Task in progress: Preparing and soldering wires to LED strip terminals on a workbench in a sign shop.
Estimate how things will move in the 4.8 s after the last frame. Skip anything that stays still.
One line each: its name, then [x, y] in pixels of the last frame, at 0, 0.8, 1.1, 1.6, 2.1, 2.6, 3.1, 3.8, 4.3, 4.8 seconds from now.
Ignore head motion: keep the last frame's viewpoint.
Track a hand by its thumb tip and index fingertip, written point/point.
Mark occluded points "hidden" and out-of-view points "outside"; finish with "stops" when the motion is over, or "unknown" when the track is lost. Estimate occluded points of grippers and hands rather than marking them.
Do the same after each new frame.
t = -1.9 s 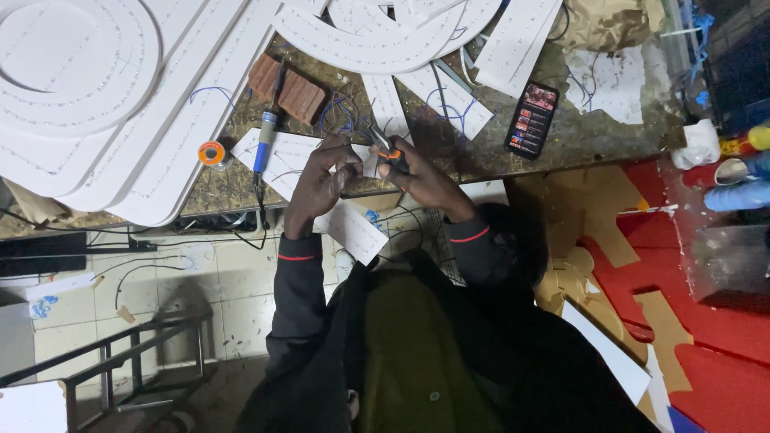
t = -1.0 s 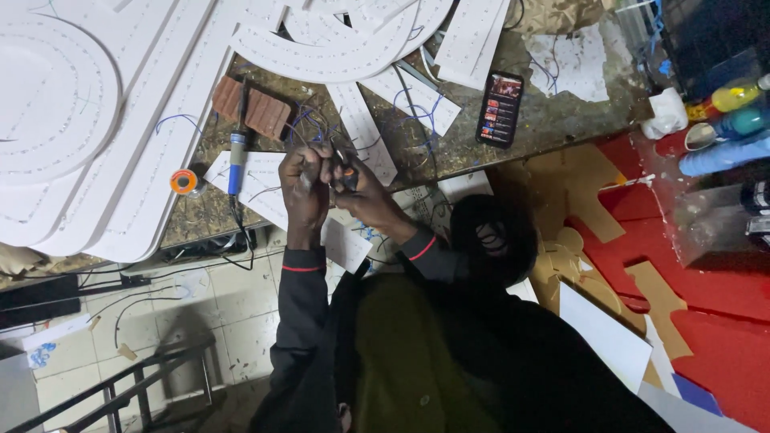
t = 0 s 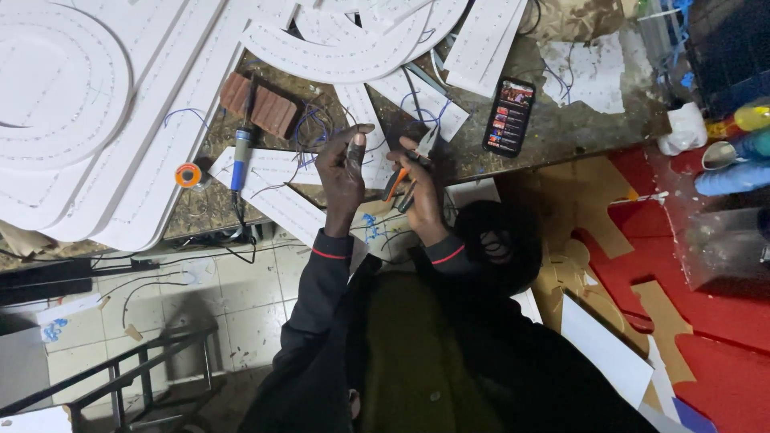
orange and black pliers: [413, 167] [415, 188] [388, 199] [381, 203] [380, 197] [374, 152] [373, 148] [372, 158] [373, 153] [364, 161]
short dark wire: hidden hidden hidden [349, 161] [310, 127] [329, 140] [345, 143] [340, 149] [333, 138] [251, 120]
left hand: [361, 131]/[370, 126] [332, 126]/[334, 121] [342, 168]/[342, 153] [352, 177]/[358, 165] [297, 122]/[300, 123] [330, 129]/[325, 127] [359, 153]/[359, 147] [342, 157]/[335, 156] [332, 140]/[341, 134] [245, 123]/[267, 133]
right hand: [402, 153]/[399, 152] [401, 199]/[397, 171] [376, 213]/[368, 188] [371, 210]/[365, 190] [373, 194]/[362, 183] [354, 165]/[353, 145] [353, 161]/[358, 137] [358, 146]/[363, 146] [352, 169]/[354, 158] [346, 151]/[360, 141]

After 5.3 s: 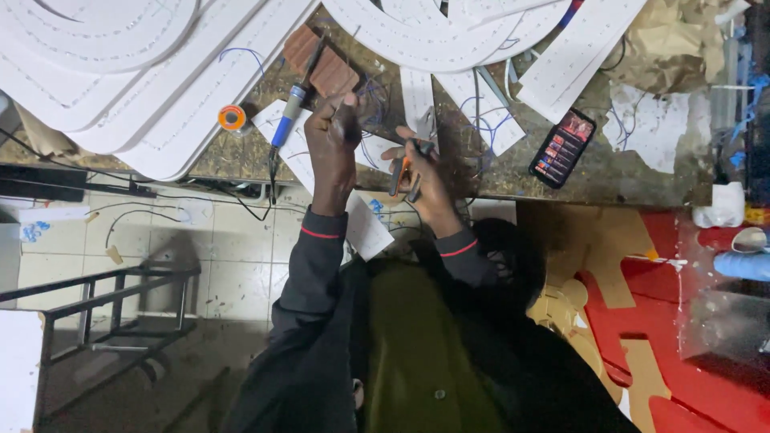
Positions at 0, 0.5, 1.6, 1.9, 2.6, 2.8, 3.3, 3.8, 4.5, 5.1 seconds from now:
orange and black pliers: [415, 154] [413, 141] [414, 157] [409, 156] [422, 171] [451, 180] [477, 195] [439, 203] [423, 186] [419, 146]
short dark wire: [356, 101] [391, 133] [407, 137] [393, 131] [345, 94] [416, 111] hidden hidden hidden hidden
short blue wire: hidden hidden hidden hidden hidden hidden hidden [422, 115] [408, 125] [396, 132]
left hand: [351, 95]/[361, 112] [387, 136]/[381, 152] [407, 131]/[409, 126] [394, 130]/[396, 127] [344, 92]/[359, 111] [414, 107]/[420, 125] [429, 110]/[427, 110] [435, 131]/[435, 130] [409, 127]/[411, 125] [411, 141]/[409, 138]
right hand: [411, 145]/[400, 130] [393, 156]/[394, 127] [389, 160]/[392, 132] [383, 177]/[384, 153] [405, 166]/[425, 158] [437, 166]/[451, 170] [476, 187]/[463, 175] [427, 206]/[434, 177] [408, 190]/[411, 162] [409, 145]/[416, 151]

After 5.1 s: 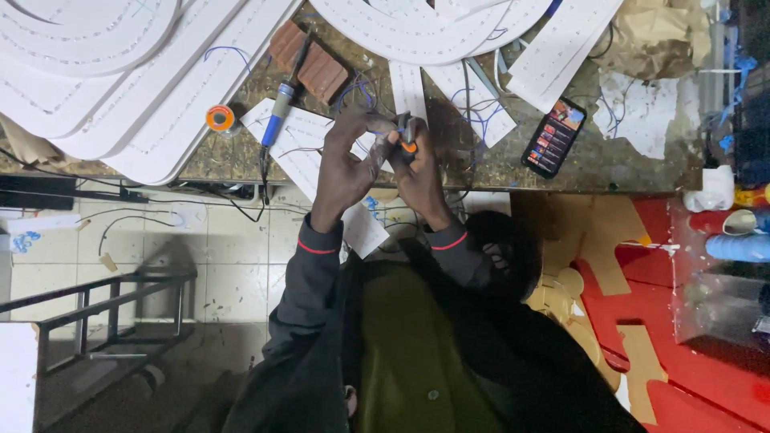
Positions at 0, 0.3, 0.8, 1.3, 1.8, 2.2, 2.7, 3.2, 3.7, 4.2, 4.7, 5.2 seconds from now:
orange and black pliers: [407, 137] [415, 137] [422, 153] [421, 132] [406, 135] [404, 162] [408, 149] [413, 137] [423, 136] [404, 146] [400, 130] [446, 165]
short blue wire: [383, 124] [389, 117] [412, 83] [373, 68] [366, 55] [327, 58] [395, 101] [408, 128] [413, 129] [384, 111] [373, 84] [411, 84]
left hand: [397, 133]/[395, 130] [407, 133]/[408, 123] [413, 148]/[421, 141] [404, 108]/[411, 109] [375, 92]/[386, 115] [327, 82]/[341, 102] [390, 114]/[376, 140] [399, 144]/[376, 163] [375, 127]/[368, 132] [395, 113]/[398, 117] [390, 87]/[402, 94] [405, 88]/[422, 95]
right hand: [396, 137]/[404, 143] [401, 135]/[403, 119] [405, 136]/[420, 130] [394, 144]/[402, 140] [383, 138]/[389, 135] [396, 151]/[401, 138] [387, 153]/[390, 125] [399, 146]/[401, 121] [405, 142]/[410, 126] [374, 157]/[378, 128] [392, 134]/[386, 125] [439, 158]/[439, 155]

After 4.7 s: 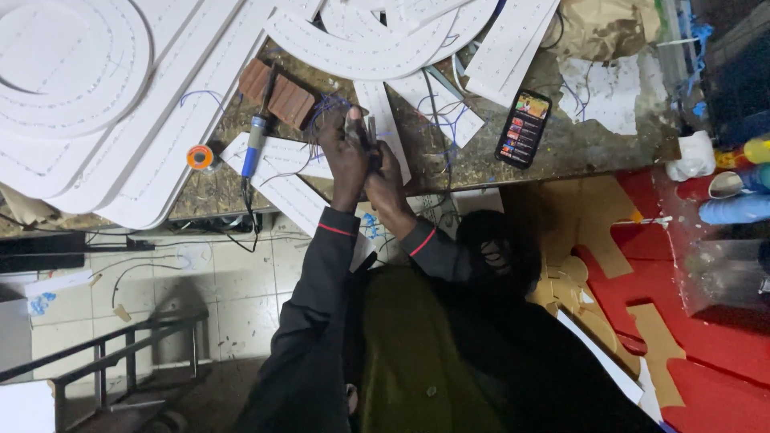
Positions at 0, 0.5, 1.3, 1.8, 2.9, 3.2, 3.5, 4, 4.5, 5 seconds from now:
orange and black pliers: [372, 147] [425, 174] [441, 175] [394, 216] [382, 152] [381, 158] [376, 160] [362, 158] [357, 156] [374, 161]
short blue wire: [338, 108] [374, 103] hidden hidden hidden hidden hidden hidden hidden hidden
short blue wire: hidden hidden hidden [319, 146] [343, 133] [347, 134] [342, 128] [334, 137] [301, 130] [267, 112]
left hand: [352, 109]/[365, 114] [369, 108]/[386, 111] [371, 121]/[372, 122] [346, 175]/[349, 171] [364, 152]/[362, 146] [371, 160]/[373, 154] [366, 161]/[369, 158] [346, 161]/[331, 166] [314, 144]/[329, 142] [274, 116]/[284, 128]
right hand: [364, 152]/[358, 145] [416, 168]/[417, 165] [435, 168]/[430, 167] [389, 227]/[375, 198] [363, 151]/[363, 131] [375, 145]/[370, 133] [374, 146]/[367, 138] [362, 150]/[355, 144] [335, 175]/[333, 154] [361, 163]/[370, 143]

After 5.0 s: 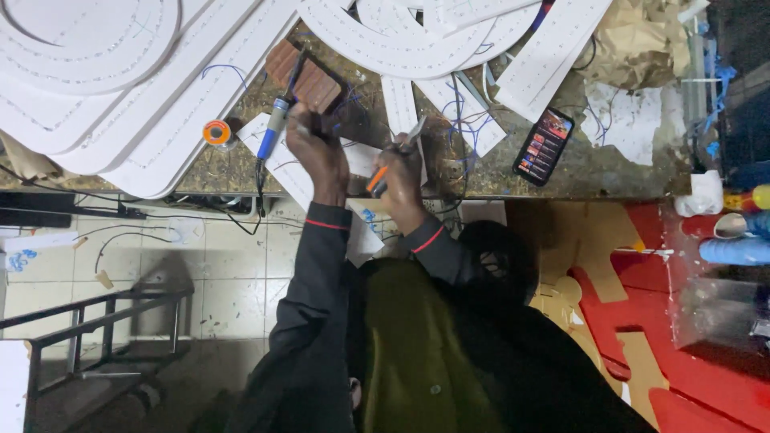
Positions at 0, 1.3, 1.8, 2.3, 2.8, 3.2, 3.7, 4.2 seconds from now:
orange and black pliers: [393, 159] [389, 138] [401, 131] [392, 150] [389, 146] [445, 170] [483, 174] [425, 204]
short blue wire: [297, 96] [369, 127] [382, 130] [362, 113] [362, 89] [399, 86] hidden hidden
left hand: [304, 100]/[312, 115] [360, 138]/[364, 148] [353, 130]/[345, 141] [384, 117]/[387, 124] [367, 97]/[376, 119] [401, 97]/[412, 108] [453, 117]/[444, 107] [383, 128]/[388, 120]
right hand: [380, 160]/[392, 140] [376, 147]/[374, 125] [382, 144]/[389, 130] [368, 169]/[372, 128] [379, 150]/[378, 134] [429, 163]/[438, 161] [479, 158]/[478, 150] [428, 214]/[410, 182]

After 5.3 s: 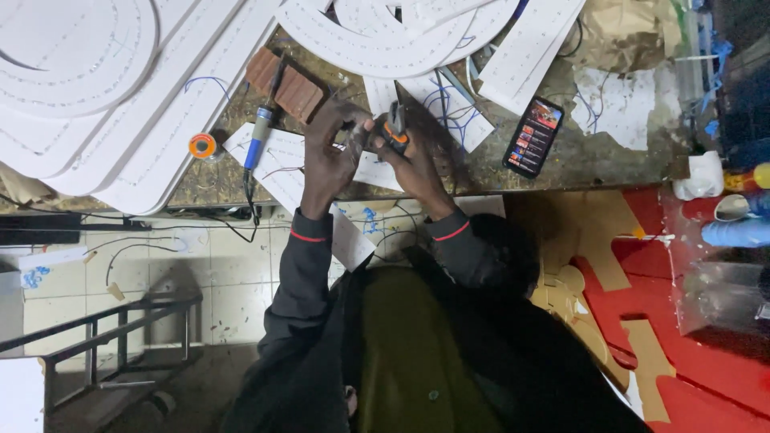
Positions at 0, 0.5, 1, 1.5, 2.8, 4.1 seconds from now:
short dark wire: [365, 121] [382, 126] [379, 132] [357, 113] [374, 107] [365, 132]
left hand: [371, 118]/[368, 116] [388, 147]/[393, 135] [380, 142]/[390, 137] [365, 112]/[368, 111] [371, 128]/[358, 148] [377, 134]/[369, 140]
right hand: [374, 139]/[376, 132] [378, 144]/[391, 111] [388, 128]/[397, 122] [366, 152]/[372, 151] [376, 151]/[375, 143] [374, 144]/[380, 125]

